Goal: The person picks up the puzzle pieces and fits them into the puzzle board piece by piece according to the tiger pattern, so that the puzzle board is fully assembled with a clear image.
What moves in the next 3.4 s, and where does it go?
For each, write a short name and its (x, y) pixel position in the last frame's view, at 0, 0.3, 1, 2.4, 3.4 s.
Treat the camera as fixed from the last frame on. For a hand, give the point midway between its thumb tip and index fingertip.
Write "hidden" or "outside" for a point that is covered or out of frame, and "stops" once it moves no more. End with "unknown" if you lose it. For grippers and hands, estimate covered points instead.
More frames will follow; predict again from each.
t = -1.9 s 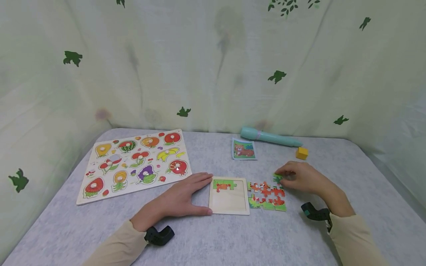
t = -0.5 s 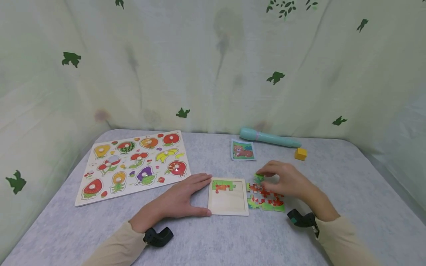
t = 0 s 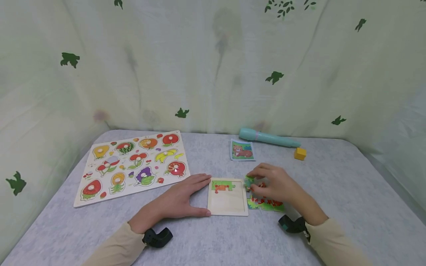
green tree puzzle piece: (249, 181) (246, 183) (238, 188) stops
right hand: (244, 183) (240, 185) (232, 189) (231, 191) (232, 186)

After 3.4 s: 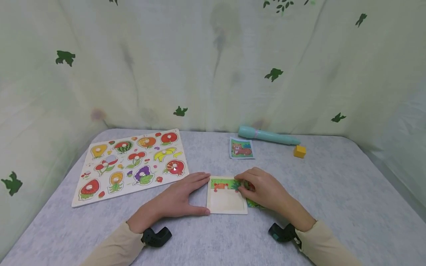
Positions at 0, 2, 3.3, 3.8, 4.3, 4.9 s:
green and orange tiger cheek puzzle piece: (250, 187) (250, 187) (252, 186) (252, 182) (244, 183) (236, 185)
right hand: (231, 185) (244, 183) (244, 187) (242, 183) (235, 185) (227, 186)

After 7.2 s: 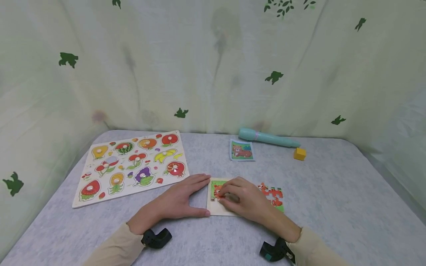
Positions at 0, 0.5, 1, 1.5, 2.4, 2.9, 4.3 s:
right hand: (213, 199) (213, 199) (212, 199) (212, 198) (219, 194) (228, 186) (252, 183)

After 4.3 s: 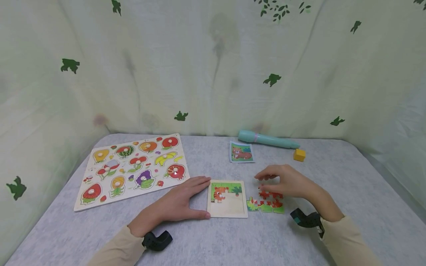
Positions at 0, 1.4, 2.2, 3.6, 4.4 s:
orange tiger body puzzle piece: (264, 194) (264, 192) (262, 191) (261, 191) (256, 189)

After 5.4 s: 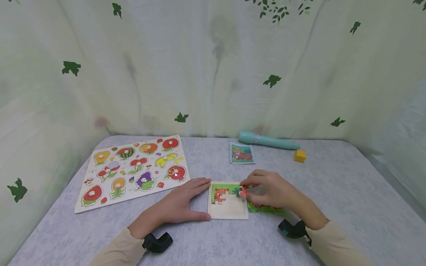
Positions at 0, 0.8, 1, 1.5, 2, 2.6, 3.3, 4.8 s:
orange tiger body puzzle piece: (244, 193) (235, 196) (232, 198) (229, 200) stops
right hand: (238, 191) (229, 196) (227, 197) (224, 200) (222, 202) (222, 202) (222, 201) (228, 196)

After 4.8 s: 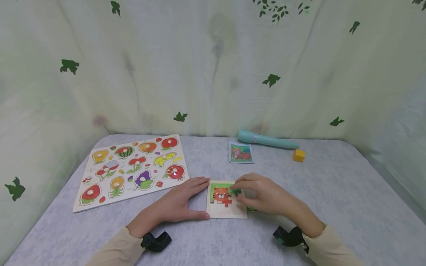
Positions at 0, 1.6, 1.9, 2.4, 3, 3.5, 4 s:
right hand: (227, 196) (257, 189) (260, 190) (266, 193) stops

